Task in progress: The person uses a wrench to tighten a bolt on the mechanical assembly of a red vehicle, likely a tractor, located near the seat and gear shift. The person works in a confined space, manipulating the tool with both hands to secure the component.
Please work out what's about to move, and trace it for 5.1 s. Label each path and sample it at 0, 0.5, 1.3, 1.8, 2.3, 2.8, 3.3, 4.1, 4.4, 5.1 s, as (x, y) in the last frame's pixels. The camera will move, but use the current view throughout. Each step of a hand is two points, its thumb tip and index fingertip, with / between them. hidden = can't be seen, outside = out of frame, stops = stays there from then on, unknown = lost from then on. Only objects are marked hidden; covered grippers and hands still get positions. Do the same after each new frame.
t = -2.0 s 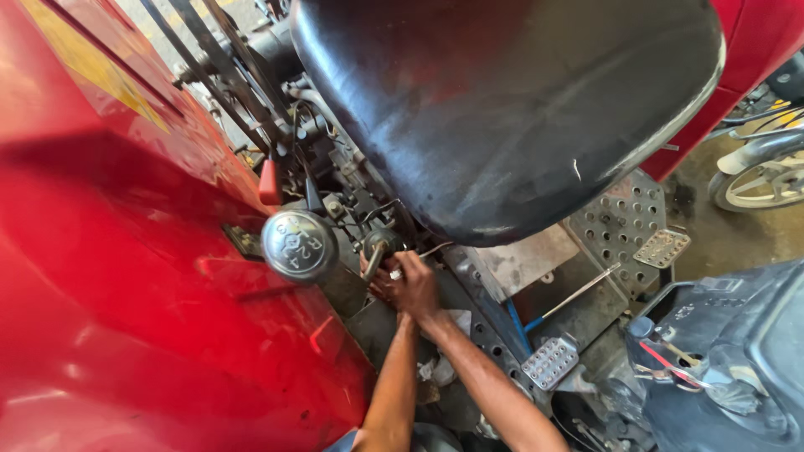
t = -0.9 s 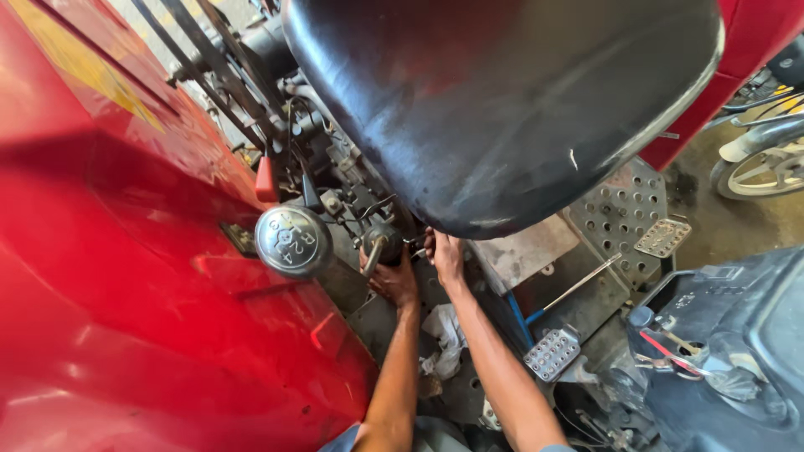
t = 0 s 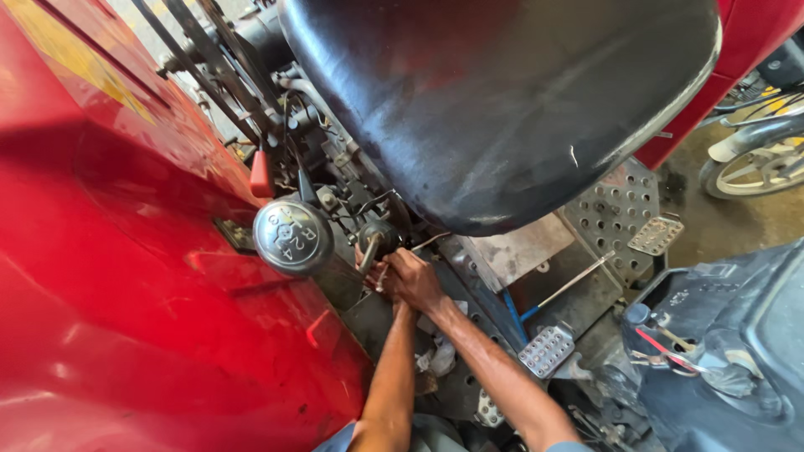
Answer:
small silver ring wrench: (382, 276) (428, 240) (421, 245) (375, 280) (421, 246) (373, 279) (400, 258) (376, 269) (376, 275) (422, 243)
left hand: (385, 253)/(363, 249) (403, 243)/(357, 245) (403, 244)/(356, 245) (380, 254)/(361, 246) (403, 245)/(355, 246) (377, 254)/(362, 245) (392, 245)/(357, 247) (380, 252)/(359, 246) (377, 254)/(372, 251) (402, 244)/(355, 244)
right hand: (389, 272)/(388, 260) (422, 234)/(417, 240) (434, 222)/(427, 232) (377, 268)/(380, 261) (428, 228)/(421, 238) (377, 269)/(380, 263) (395, 253)/(396, 250) (378, 261)/(388, 257) (381, 270)/(382, 260) (411, 240)/(409, 244)

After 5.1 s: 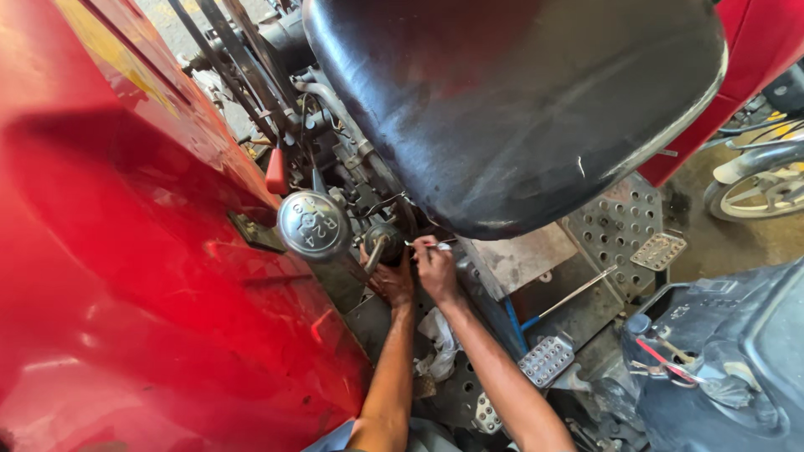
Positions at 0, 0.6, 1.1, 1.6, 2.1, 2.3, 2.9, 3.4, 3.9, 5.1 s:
small silver ring wrench: (430, 246) (428, 243) (425, 248) (384, 271) (425, 250) (430, 246) (387, 273) (432, 244) (384, 272) (447, 247)
left hand: (409, 247)/(363, 245) (409, 246)/(360, 243) (407, 248)/(361, 248) (387, 253)/(363, 247) (406, 250)/(362, 251) (409, 250)/(363, 250) (386, 259)/(367, 252) (411, 249)/(365, 246) (402, 252)/(366, 253) (406, 258)/(366, 254)
right hand: (418, 243)/(416, 247) (434, 231)/(426, 240) (433, 228)/(425, 236) (389, 262)/(393, 257) (413, 246)/(421, 238) (429, 234)/(425, 238) (391, 266)/(393, 259) (424, 239)/(420, 244) (386, 262)/(395, 258) (441, 262)/(437, 271)

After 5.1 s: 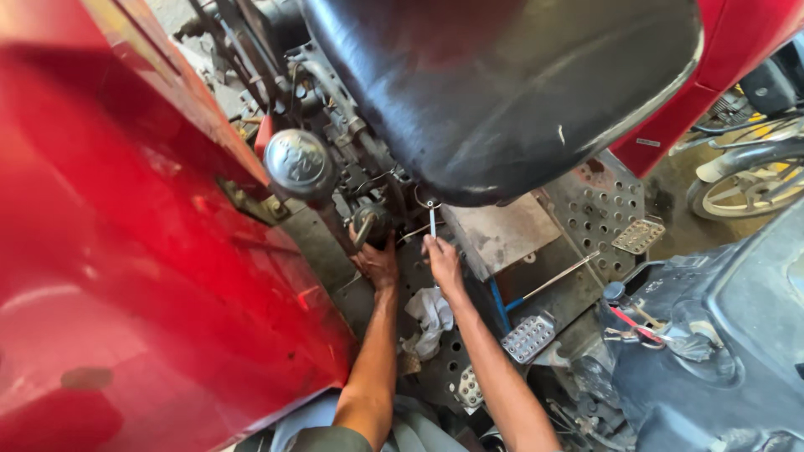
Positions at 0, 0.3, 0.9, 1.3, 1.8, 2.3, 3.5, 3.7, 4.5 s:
small silver ring wrench: (432, 222) (414, 215) (408, 218) (407, 220) (409, 217) (409, 227) (432, 319) (438, 303) (349, 414)
blue T-handle socket wrench: (549, 282) (549, 282) (549, 282) (549, 282) (549, 282) (549, 282) (495, 366) (400, 411) (367, 402)
left hand: (392, 231)/(352, 224) (370, 242)/(357, 230) (351, 212)/(358, 207) (351, 206)/(365, 203) (360, 233)/(357, 222) (371, 238)/(368, 234) (455, 294)/(467, 283) (450, 314)/(455, 300) (370, 420)/(383, 412)
right hand: (426, 236)/(421, 246) (407, 230)/(404, 217) (401, 234)/(398, 219) (400, 236)/(396, 221) (401, 233)/(397, 223) (406, 249)/(406, 236) (437, 392)/(436, 382) (372, 449)/(372, 437) outside

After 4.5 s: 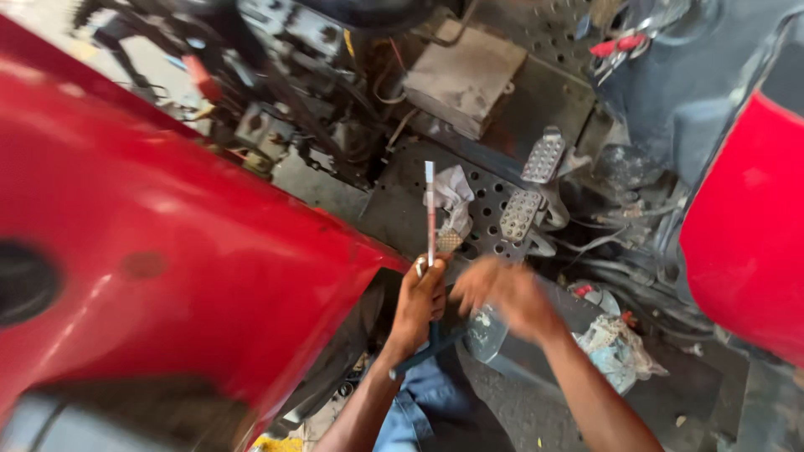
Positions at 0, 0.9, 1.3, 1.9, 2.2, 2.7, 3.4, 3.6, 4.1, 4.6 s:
small silver ring wrench: (420, 267) (410, 270) (419, 268) (434, 309) (427, 313) (412, 322) (384, 339) (378, 295) (390, 233) hidden
blue T-handle socket wrench: (431, 254) (414, 247) (420, 253) (431, 284) (437, 337) (431, 418) (381, 326) (370, 272) (382, 218) (376, 208)
white rag: (451, 201) (439, 202) (442, 277) (460, 337) (463, 401) outside (417, 389) (415, 338) (418, 272) hidden
crumpled pink and blue plastic bag: (616, 353) (616, 353) (616, 353) (558, 326) (549, 340) outside (448, 372) (437, 304) (439, 240) (430, 220)
left hand: (439, 262)/(449, 257) (432, 263)/(438, 253) (438, 267)/(441, 249) (459, 298)/(465, 302) (466, 344)/(470, 340) (469, 440)/(458, 399) (421, 324)/(416, 307) (412, 276)/(405, 259) (419, 220)/(410, 210) (408, 201)/(401, 193)
right hand: (464, 289)/(453, 285) (450, 203)/(453, 194) (453, 300)/(445, 284) (549, 334)/(558, 307) (566, 322)/(557, 304) (491, 437)/(468, 404) (417, 195)/(410, 189) (379, 171)/(374, 155) (370, 192)/(361, 180) (374, 170)/(367, 166)

